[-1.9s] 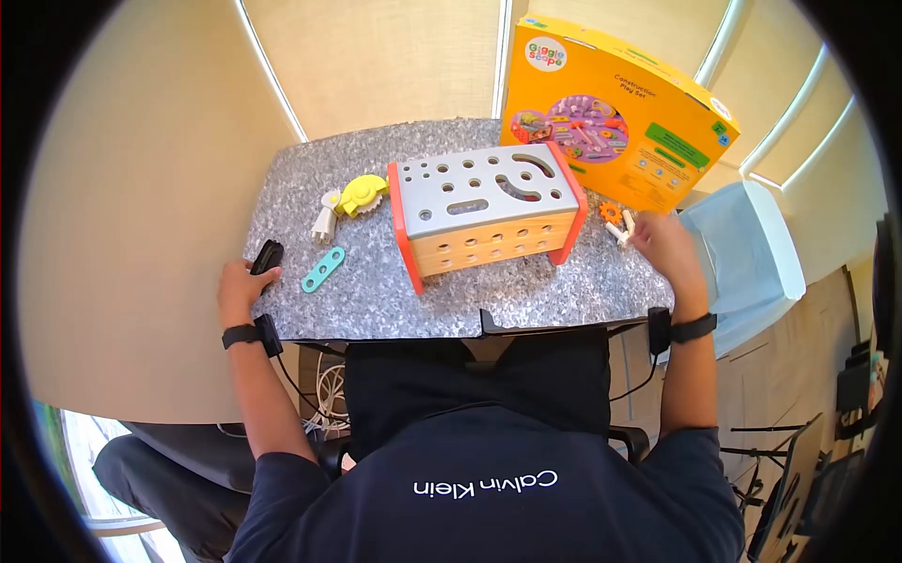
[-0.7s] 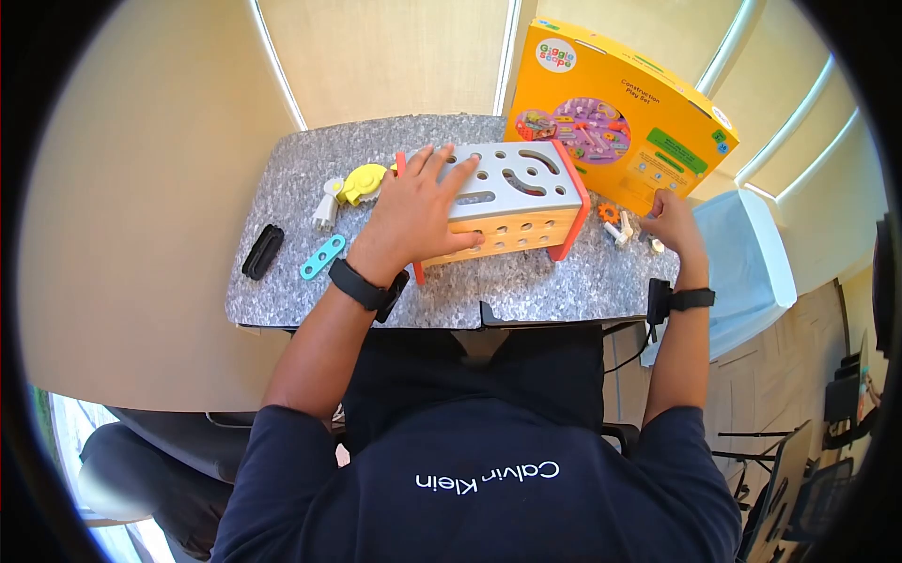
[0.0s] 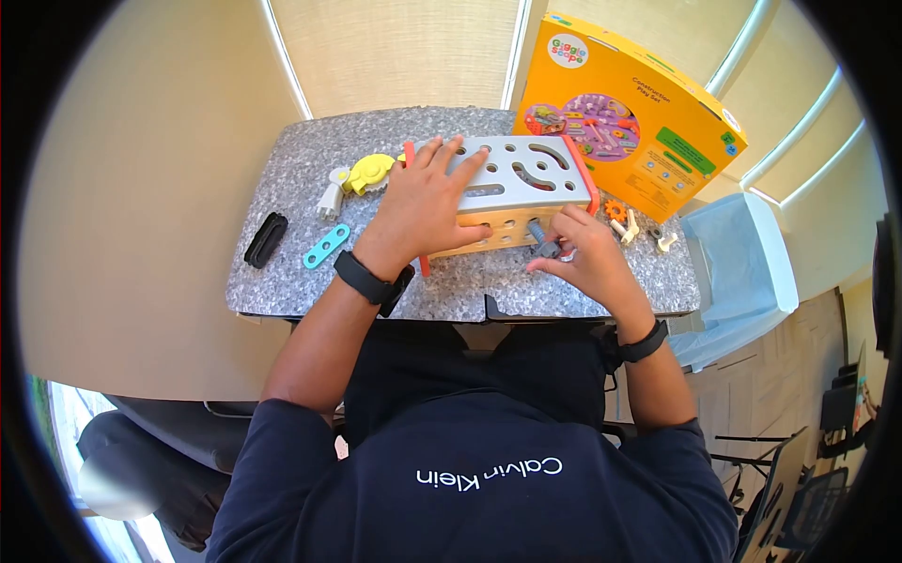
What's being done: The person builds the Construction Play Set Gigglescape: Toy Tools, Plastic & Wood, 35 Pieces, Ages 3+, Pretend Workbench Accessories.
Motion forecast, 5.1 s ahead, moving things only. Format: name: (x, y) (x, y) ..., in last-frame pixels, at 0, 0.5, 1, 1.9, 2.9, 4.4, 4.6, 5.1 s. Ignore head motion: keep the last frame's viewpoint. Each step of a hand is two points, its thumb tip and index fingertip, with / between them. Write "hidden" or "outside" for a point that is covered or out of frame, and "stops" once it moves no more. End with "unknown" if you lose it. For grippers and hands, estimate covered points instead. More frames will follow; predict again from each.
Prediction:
gray toy bolt: (543, 239) (534, 225) (533, 224) hidden hidden hidden hidden hidden
small toy nut: hidden hidden hidden hidden (561, 190) (467, 171) (466, 161) (465, 173)
left hand: (486, 224)/(486, 147) (484, 224)/(486, 149) (468, 226)/(481, 151) (529, 218)/(561, 181) (462, 148)/(433, 104) (449, 156)/(456, 137) (448, 156)/(451, 132) (435, 152)/(465, 148)
right hand: (532, 266)/(556, 239) (530, 236)/(559, 224) (623, 245)/(637, 239) (662, 216)/(659, 214) (567, 192)/(569, 182) (471, 145)/(467, 178) (482, 149)/(474, 176) (469, 147)/(468, 186)

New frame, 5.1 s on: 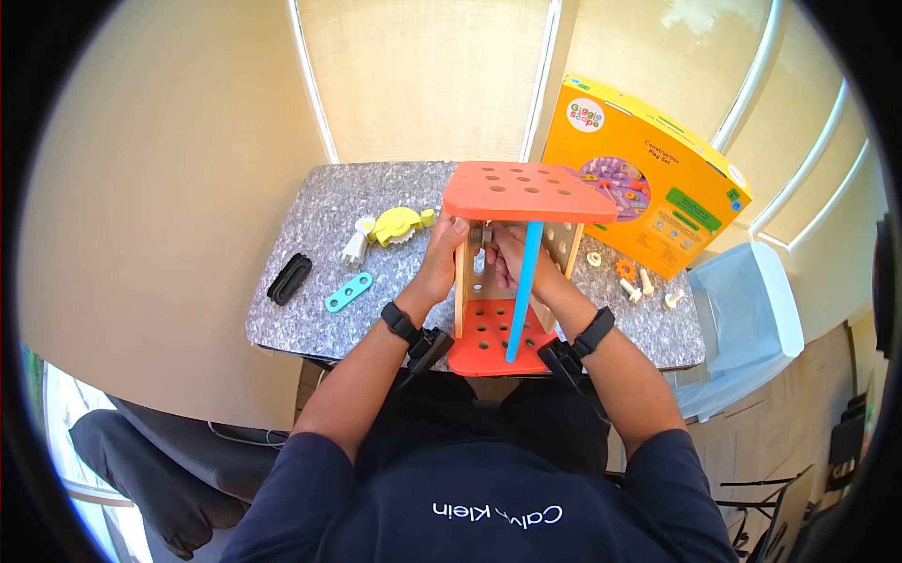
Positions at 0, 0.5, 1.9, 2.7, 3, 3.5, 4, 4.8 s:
left hand: (461, 215)/(487, 211) (462, 218)/(480, 196) (460, 217)/(479, 198) (464, 222)/(476, 196) (458, 221)/(484, 202) (464, 225)/(477, 196) (461, 224)/(475, 194) (465, 228)/(477, 202)
right hand: (491, 210)/(489, 247) (487, 213)/(482, 236) (484, 212)/(473, 227) (485, 222)/(477, 218) (484, 213)/(474, 227) (481, 229)/(478, 216) (480, 236)/(478, 223) (478, 249)/(475, 230)

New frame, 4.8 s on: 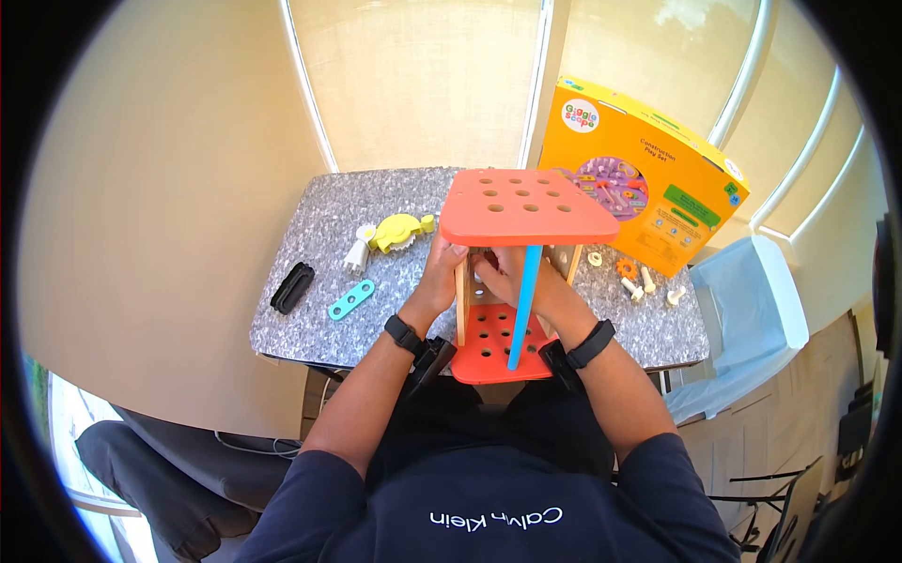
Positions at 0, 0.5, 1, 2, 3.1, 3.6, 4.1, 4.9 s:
wooden toy workbench: (519, 270) (520, 270) (521, 269) (523, 269) (521, 269) (485, 220) (478, 235) (503, 248)
gray toy bolt: hidden hidden hidden hidden hidden (445, 222) (488, 244) (537, 269)
left hand: (464, 234)/(476, 207) (463, 235)/(477, 210) (463, 235)/(477, 207) (463, 238)/(476, 216) (467, 246)/(467, 205) (492, 247)/(457, 158) (528, 273)/(537, 203) (477, 276)/(451, 200)
right hand: (478, 255)/(474, 236) (478, 249)/(481, 238) (476, 246)/(473, 233) (470, 227)/(470, 251) (499, 239)/(489, 270) (554, 260)/(540, 270) (552, 259)/(570, 222) (570, 264)/(577, 235)

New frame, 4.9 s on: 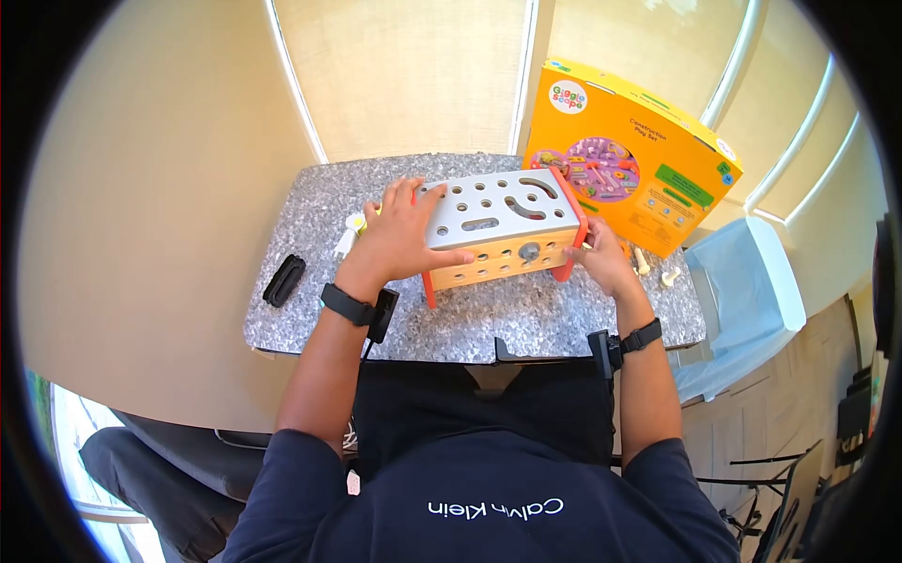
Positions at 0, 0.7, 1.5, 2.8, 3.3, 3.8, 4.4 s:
white toy bolt: (641, 260) (641, 260) (641, 260) (646, 250) (637, 242) hidden hidden
left hand: (466, 260)/(439, 185) (467, 229)/(445, 187) (453, 221)/(446, 187) unknown
right hand: (562, 246)/(568, 217) (585, 255)/(586, 234) (661, 250)/(666, 241) (644, 254)/(648, 240) (627, 237)/(634, 235) (613, 228)/(618, 233) (629, 239)/(631, 233)

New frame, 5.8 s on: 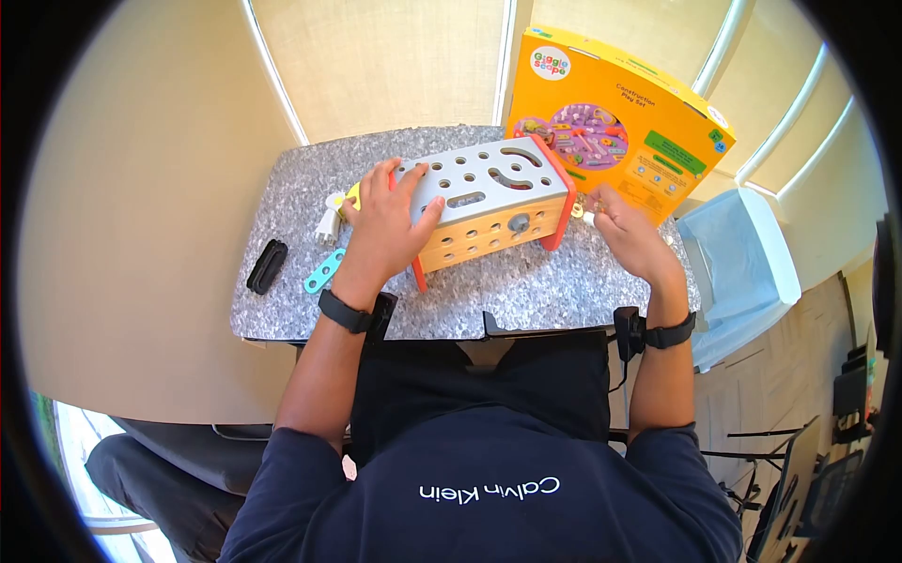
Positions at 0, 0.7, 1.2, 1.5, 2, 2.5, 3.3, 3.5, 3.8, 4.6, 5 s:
orange toy gear: hidden (603, 216) (584, 159) (506, 190) (501, 177) (518, 189) (481, 262) (476, 252) (475, 244) (471, 239) (477, 243)
white toy bolt: (589, 218) (601, 185) (610, 159) (537, 194) (524, 202) (521, 201) (482, 256) (482, 254) (476, 248) (476, 244) (482, 248)
left hand: (437, 200)/(423, 165) (446, 204)/(437, 174) (483, 187)/(467, 155) (508, 191)/(500, 176) (491, 181)/(488, 163) (497, 196)/(505, 172) (451, 186)/(435, 150) (452, 186)/(435, 148) (451, 186)/(435, 149) (449, 184)/(434, 148) (443, 179)/(422, 150)
right hand: (597, 213)/(595, 204) (595, 219)/(619, 212) (582, 175)/(606, 150) (518, 216)/(535, 155) (521, 228)/(529, 178) (505, 207)/(535, 160) (487, 265)/(478, 246) (486, 254)/(477, 235) (481, 242)/(483, 225) (480, 250)/(488, 229) (539, 288)/(546, 263)

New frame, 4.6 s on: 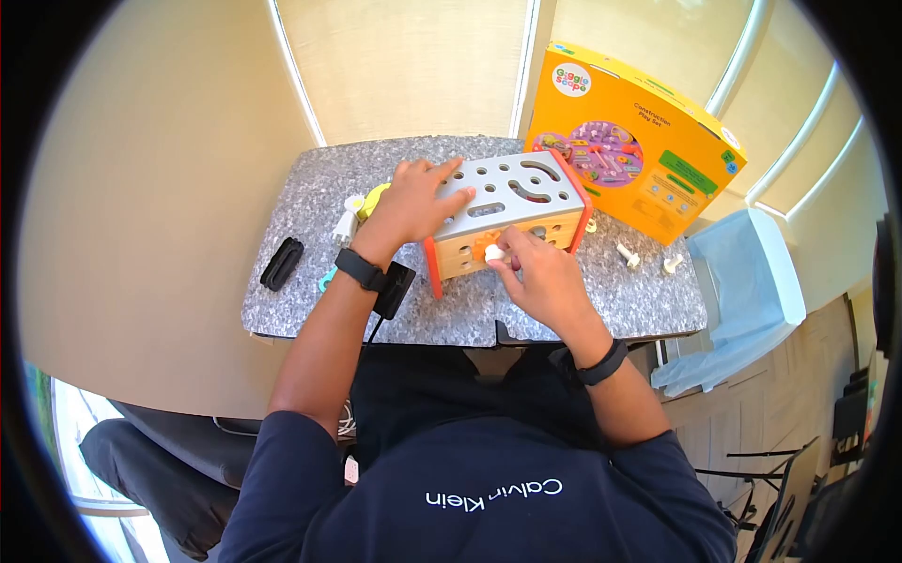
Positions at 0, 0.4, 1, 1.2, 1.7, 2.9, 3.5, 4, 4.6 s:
white toy nail peg: (672, 263) (672, 263) (672, 263) (672, 263) (672, 257) (618, 210) (595, 199) (576, 186) (564, 193)
right hand: (497, 260)/(506, 240) (551, 299)/(559, 275) (658, 240)/(670, 235) (679, 230)/(695, 222) (666, 253)/(679, 249) (610, 193)/(597, 195) (594, 207)/(598, 189) (582, 191)/(582, 171) (553, 168)/(583, 174)

